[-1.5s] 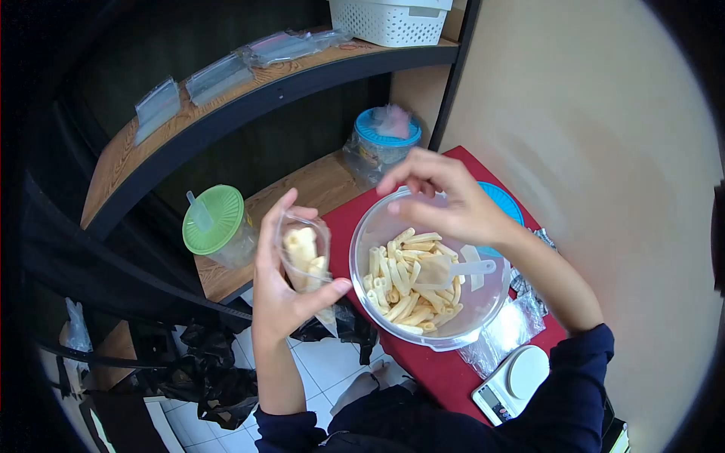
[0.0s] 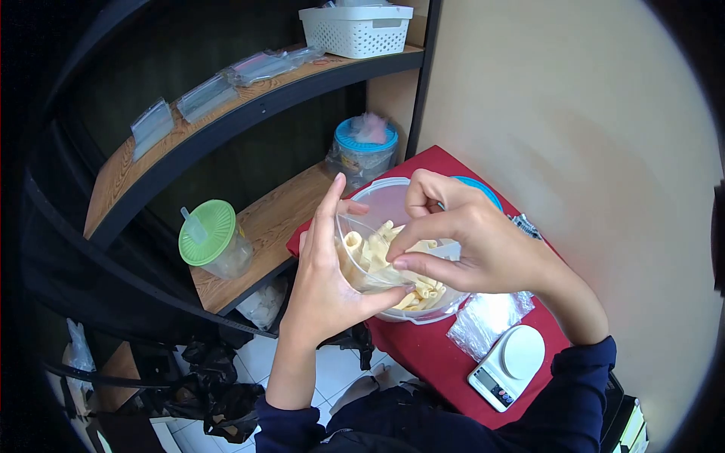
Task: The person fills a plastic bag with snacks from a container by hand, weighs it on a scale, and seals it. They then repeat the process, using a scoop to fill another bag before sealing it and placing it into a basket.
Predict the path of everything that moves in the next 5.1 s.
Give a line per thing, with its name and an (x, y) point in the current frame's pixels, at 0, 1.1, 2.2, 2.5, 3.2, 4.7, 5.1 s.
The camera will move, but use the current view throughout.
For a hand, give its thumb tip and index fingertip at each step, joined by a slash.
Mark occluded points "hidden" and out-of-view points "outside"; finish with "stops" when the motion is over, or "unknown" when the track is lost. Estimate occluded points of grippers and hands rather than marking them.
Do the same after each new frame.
clear plastic bag of snack sticks: (368, 258) (560, 357) (524, 350) (521, 349) (521, 349) (521, 349) (543, 340)
left hand: (400, 288)/(340, 177) (544, 385)/(553, 333) (515, 355)/(527, 328) (487, 411)/(507, 394) (476, 418)/(469, 416) (468, 380)/(471, 365) (503, 356)/(506, 330)
right hand: (410, 271)/(400, 257) (593, 345)/(587, 337) (560, 343)/(555, 339) (555, 343)/(554, 338) (561, 360)/(563, 354) (562, 321)/(565, 323) (576, 342)/(570, 345)

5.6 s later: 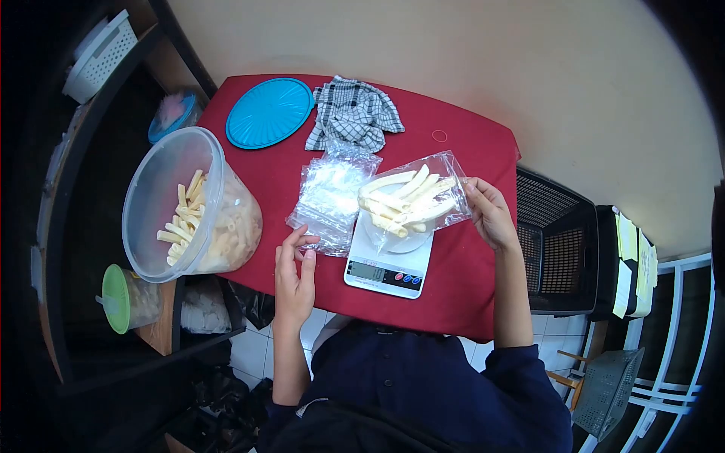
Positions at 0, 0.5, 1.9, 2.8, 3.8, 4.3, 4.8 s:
clear plastic bag of snack sticks: (412, 200) (410, 204) (355, 257) (227, 329) (197, 321) (221, 322) (228, 333)
pale yellow snack stick: hidden hidden hidden hidden (149, 213) (181, 329) (210, 332)
left hand: (311, 251)/(305, 228) (315, 255)/(307, 231) (349, 237)/(350, 226) (262, 341)/(172, 302) (214, 328)/(156, 302) (254, 343)/(173, 290) (259, 354)/(181, 304)
right hand: (470, 184)/(457, 187) (466, 189)/(451, 190) (353, 231)/(344, 192) (186, 277)/(161, 245) (151, 222)/(156, 203) (196, 338)/(168, 313) (208, 361)/(199, 342)

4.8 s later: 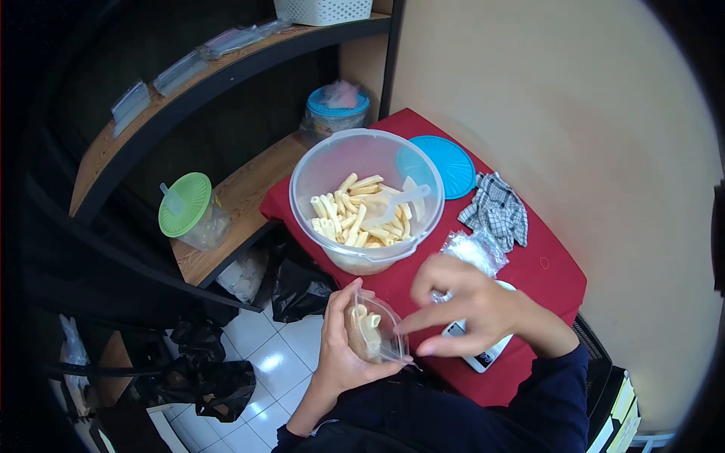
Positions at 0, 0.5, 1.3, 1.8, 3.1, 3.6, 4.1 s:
clear plastic bag of snack sticks: (374, 330) (319, 320) (448, 325) (503, 317) (501, 307) stops
left hand: (407, 359)/(359, 283) (352, 344)/(294, 274) (465, 352)/(452, 273) (514, 348)/(507, 275) (496, 317)/(481, 262) (454, 306)/(435, 264) (447, 305)/(439, 272)
right hand: (417, 349)/(407, 330) (346, 201)/(348, 194) (476, 344)/(468, 335) (558, 308)/(563, 289) (532, 312)/(530, 309) (554, 323)/(562, 313) (546, 325)/(553, 317)

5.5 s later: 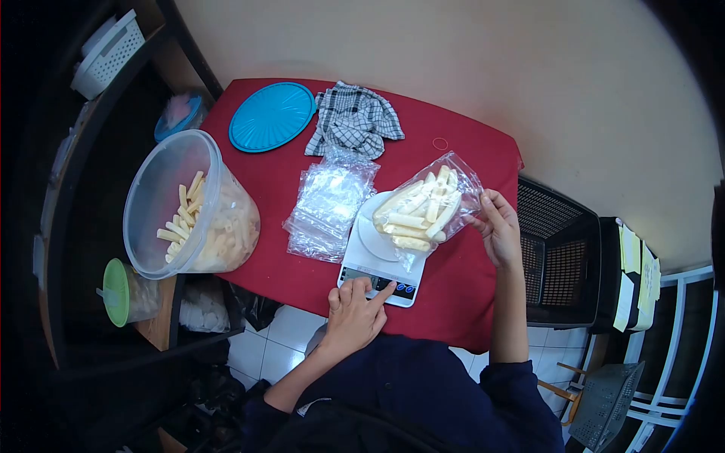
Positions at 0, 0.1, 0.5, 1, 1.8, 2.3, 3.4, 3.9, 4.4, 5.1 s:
clear plastic bag of snack sticks: (424, 207) (420, 208) (405, 213) (406, 216) (403, 218) (404, 219) (397, 226) (397, 226) (374, 244) (394, 250)
left hand: (380, 309)/(392, 285) (381, 309)/(392, 285) (364, 327)/(372, 306) (390, 313)/(396, 285) (393, 335)/(402, 301) (389, 334)/(401, 300) (294, 334)/(289, 337) (300, 324)/(294, 327) (364, 232)/(349, 188) (394, 233)/(383, 198)
right hand: (487, 196)/(477, 193) (482, 197)/(472, 194) (459, 201)/(453, 202) (461, 202)/(456, 204) (455, 203)/(450, 205) (456, 204)/(449, 206) (489, 222)/(495, 212) (462, 217)/(466, 206) (421, 217)/(416, 216) (423, 238)/(454, 197)

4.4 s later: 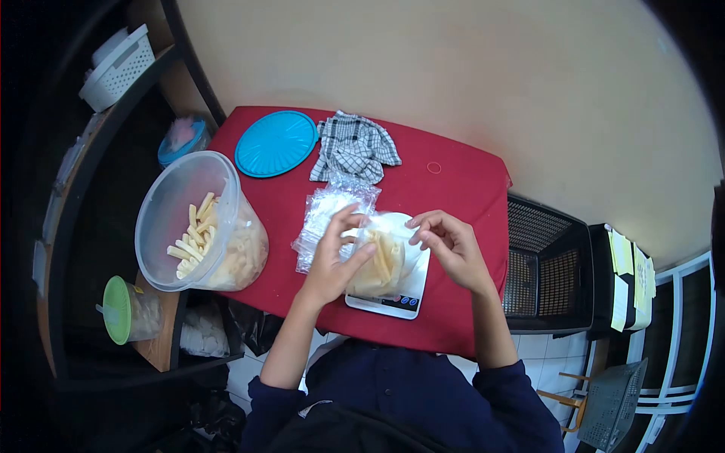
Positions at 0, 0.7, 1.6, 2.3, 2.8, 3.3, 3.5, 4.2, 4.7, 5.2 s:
clear plastic bag of snack sticks: (379, 260) (400, 264) (432, 275) (457, 271) (477, 276) (493, 262) (493, 254) (488, 263) (496, 275) (542, 282)
left hand: (373, 247)/(358, 208) (402, 244)/(392, 214) (450, 259)/(429, 209) (476, 256)/(456, 217) (491, 258)/(464, 190) (475, 240)/(454, 182) (472, 242)/(452, 189) (477, 254)/(480, 244) (493, 261)/(490, 253) (532, 272)/(528, 261)
right hand: (423, 231)/(419, 231) (427, 247)/(452, 211) (465, 261)/(504, 224) (485, 257)/(515, 232) (512, 261)/(544, 230) (522, 253)/(551, 231) (521, 254)/(560, 224) (495, 258)/(528, 221) (507, 264)/(528, 232) (557, 284)/(571, 254)

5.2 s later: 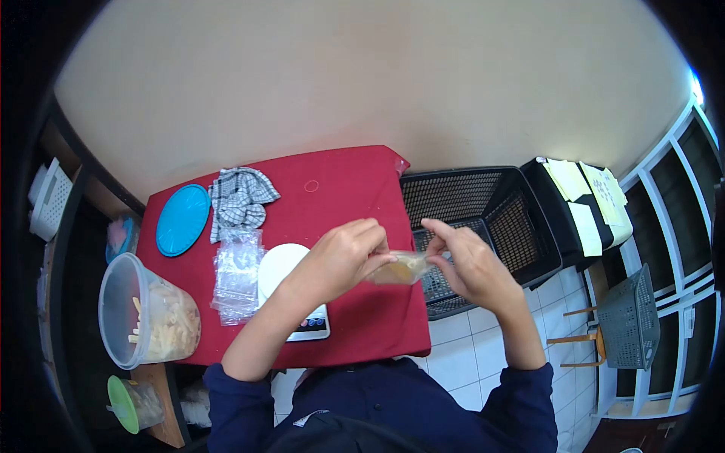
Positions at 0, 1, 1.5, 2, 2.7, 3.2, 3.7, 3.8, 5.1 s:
clear plastic bag of snack sticks: (399, 267) (429, 268) hidden hidden hidden hidden hidden hidden hidden
empty clear plastic bag: hidden (241, 271) (241, 271) (241, 271) (221, 270) (197, 283) (199, 295) (200, 306) (215, 363)
left hand: (391, 260)/(377, 251) (197, 402)/(175, 384) (135, 426)/(128, 418) (134, 428)/(125, 423) (190, 348)/(184, 341) (191, 316)/(178, 305) (191, 321)/(170, 308) (203, 325)/(161, 298) (216, 372)/(188, 352)
right hand: (434, 260)/(428, 222) (397, 165)/(398, 143) (256, 207)/(247, 204) (144, 240)/(143, 238) (211, 288)/(209, 276) (186, 305)/(188, 291) (193, 298)/(185, 289) (195, 304)/(187, 293) (166, 359)/(157, 339)

